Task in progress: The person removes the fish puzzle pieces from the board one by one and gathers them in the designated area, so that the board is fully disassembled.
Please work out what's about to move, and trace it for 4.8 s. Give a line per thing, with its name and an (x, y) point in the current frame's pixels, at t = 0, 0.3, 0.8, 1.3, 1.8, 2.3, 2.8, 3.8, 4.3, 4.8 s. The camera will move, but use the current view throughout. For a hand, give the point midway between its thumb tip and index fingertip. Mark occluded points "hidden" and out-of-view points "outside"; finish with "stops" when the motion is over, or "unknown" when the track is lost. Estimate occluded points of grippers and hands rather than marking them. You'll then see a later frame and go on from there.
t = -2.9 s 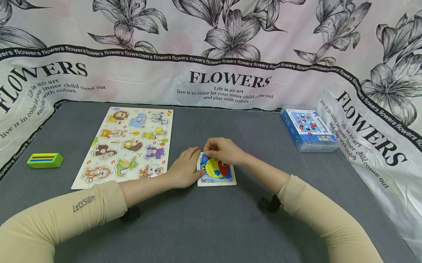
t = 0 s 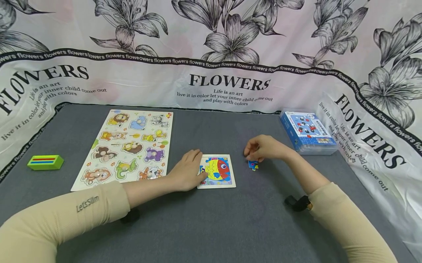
right hand: (249, 157) (235, 155) (219, 159) (214, 162) (213, 164) (213, 164) (213, 163) (215, 158) stops

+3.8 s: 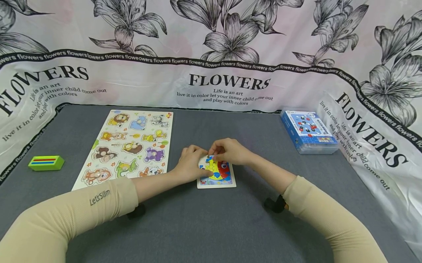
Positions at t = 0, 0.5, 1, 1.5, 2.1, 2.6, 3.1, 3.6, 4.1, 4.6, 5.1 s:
blue and yellow edge puzzle piece: (212, 159) (212, 159) (212, 159) (212, 160) (221, 155) (245, 155) (263, 160) (265, 164) stops
left hand: (214, 162) (214, 163) (214, 163) (214, 161) (214, 162) (215, 161) (215, 161) (215, 161) (215, 161) (220, 160) (223, 161)
right hand: (215, 157) (215, 157) (215, 156) (215, 156) (224, 150) (248, 150) (265, 155) (267, 159) (267, 159) (253, 152) (232, 156)

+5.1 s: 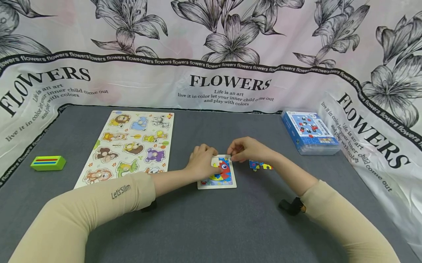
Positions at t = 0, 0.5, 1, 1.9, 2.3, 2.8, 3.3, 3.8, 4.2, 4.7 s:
blue and red corner puzzle piece: (224, 161) (224, 161) (224, 162) (224, 161) (224, 161) (223, 159) (226, 158) (248, 156) (269, 158) (280, 165)
right hand: (233, 157) (225, 162) (225, 164) (225, 165) (225, 165) (225, 159) (228, 155) (250, 152) (270, 154) (280, 160)

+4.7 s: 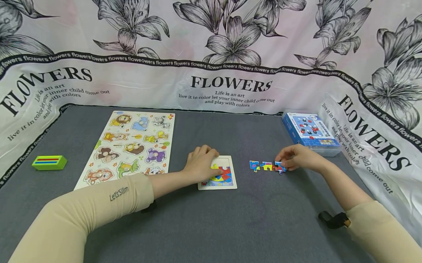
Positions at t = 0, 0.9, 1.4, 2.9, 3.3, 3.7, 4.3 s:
left hand: (224, 163) (224, 163) (223, 164) (216, 172) stops
right hand: (281, 161) (280, 160) (260, 155) (212, 172) stops

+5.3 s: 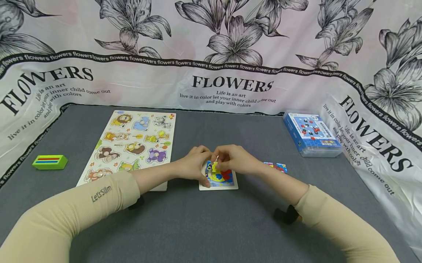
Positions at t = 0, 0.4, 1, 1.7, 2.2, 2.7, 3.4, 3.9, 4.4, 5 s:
fish tail puzzle piece: (212, 167) (226, 161) (247, 166) (256, 176) stops
right hand: (218, 165) (233, 160) (252, 164) (262, 174) (262, 176) (263, 174) (238, 167) (223, 168) stops

